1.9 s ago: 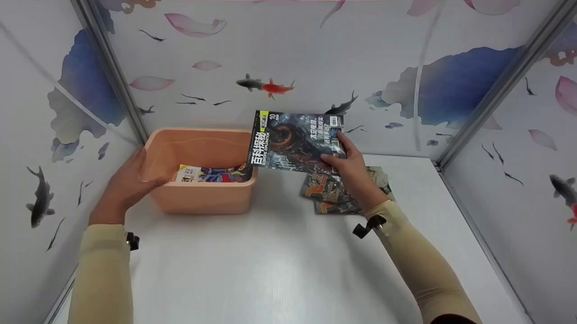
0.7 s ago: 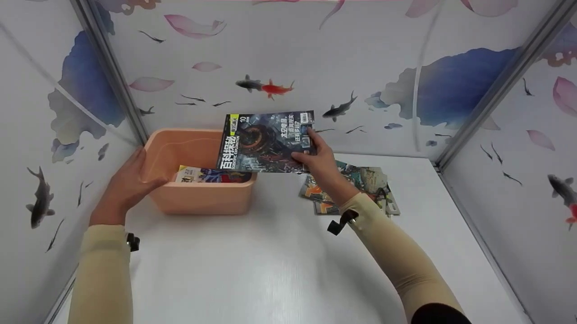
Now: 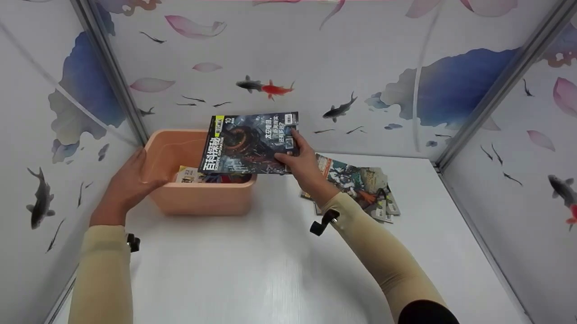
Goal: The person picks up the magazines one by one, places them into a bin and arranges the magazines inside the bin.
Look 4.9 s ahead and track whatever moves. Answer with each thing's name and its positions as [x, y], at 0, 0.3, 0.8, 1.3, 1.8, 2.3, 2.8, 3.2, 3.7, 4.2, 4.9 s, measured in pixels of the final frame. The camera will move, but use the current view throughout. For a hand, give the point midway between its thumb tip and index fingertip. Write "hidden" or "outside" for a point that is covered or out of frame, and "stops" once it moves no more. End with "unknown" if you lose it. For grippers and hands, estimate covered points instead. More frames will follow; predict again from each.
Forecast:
dark blue magazine: [252, 144] [242, 144] [230, 144] [221, 145] [212, 146] [205, 149] [198, 151] [197, 152] [196, 154] stops
right hand: [289, 143] [280, 143] [268, 142] [258, 141] [248, 141] [241, 143] [234, 144] [231, 145] [231, 147] [231, 149] [230, 154]

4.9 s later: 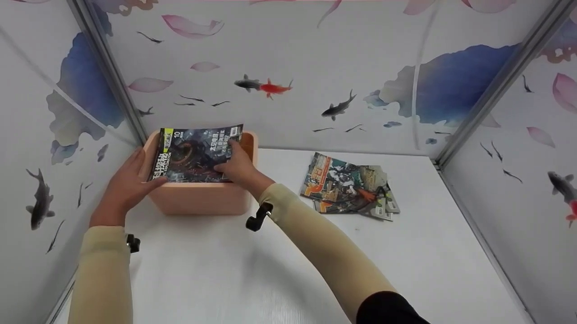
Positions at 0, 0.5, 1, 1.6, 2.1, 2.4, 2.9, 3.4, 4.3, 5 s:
dark blue magazine: [198, 157] [205, 162] stops
right hand: [228, 154] [225, 160] [226, 161] [228, 158] [271, 162] [302, 168] [344, 177] [371, 185] [384, 193] [380, 196]

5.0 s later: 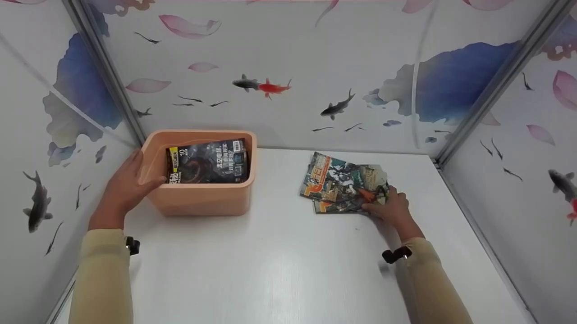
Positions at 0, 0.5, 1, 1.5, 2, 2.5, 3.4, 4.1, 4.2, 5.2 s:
right hand: [380, 196] [376, 198] [374, 200] [378, 198] [377, 194] [376, 194] [375, 191] [377, 188] [378, 188] [381, 181]

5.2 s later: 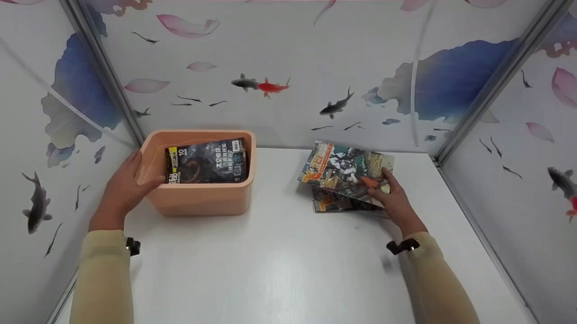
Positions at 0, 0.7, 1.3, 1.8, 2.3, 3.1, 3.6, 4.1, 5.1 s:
teal and orange illustrated magazine: [348, 172] [348, 163] [345, 155] [340, 150] [332, 147] [314, 142] [298, 138] [284, 138] [257, 135]
right hand: [380, 179] [380, 172] [379, 166] [376, 162] [368, 158] [348, 150] [335, 146] [321, 146] [295, 140]

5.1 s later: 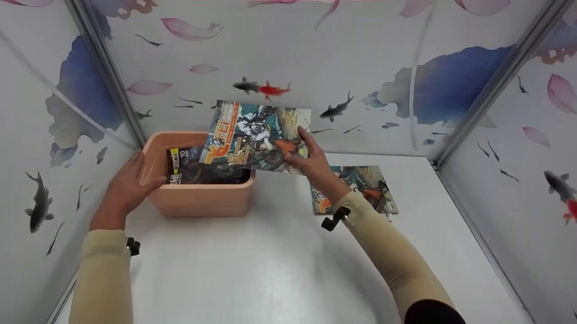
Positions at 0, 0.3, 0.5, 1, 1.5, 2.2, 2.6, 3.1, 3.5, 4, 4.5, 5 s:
teal and orange illustrated magazine: [258, 137] [257, 136] [252, 136] [238, 138] [227, 140] [214, 144] [210, 144] [204, 146] [204, 149] [205, 150] [206, 152] [211, 160]
right hand: [296, 142] [296, 142] [290, 141] [278, 142] [266, 143] [251, 145] [246, 144] [242, 145] [241, 146] [241, 146] [241, 148] [237, 145]

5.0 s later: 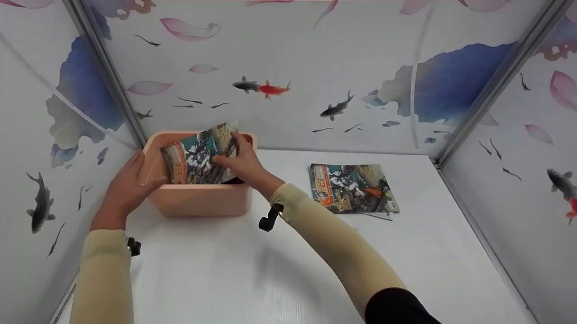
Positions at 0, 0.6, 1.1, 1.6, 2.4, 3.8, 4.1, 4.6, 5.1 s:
teal and orange illustrated magazine: [204, 160] [211, 171] stops
right hand: [229, 145] [240, 149] [273, 162] [310, 173] [350, 177] [386, 184] [387, 187] [383, 189] [378, 192]

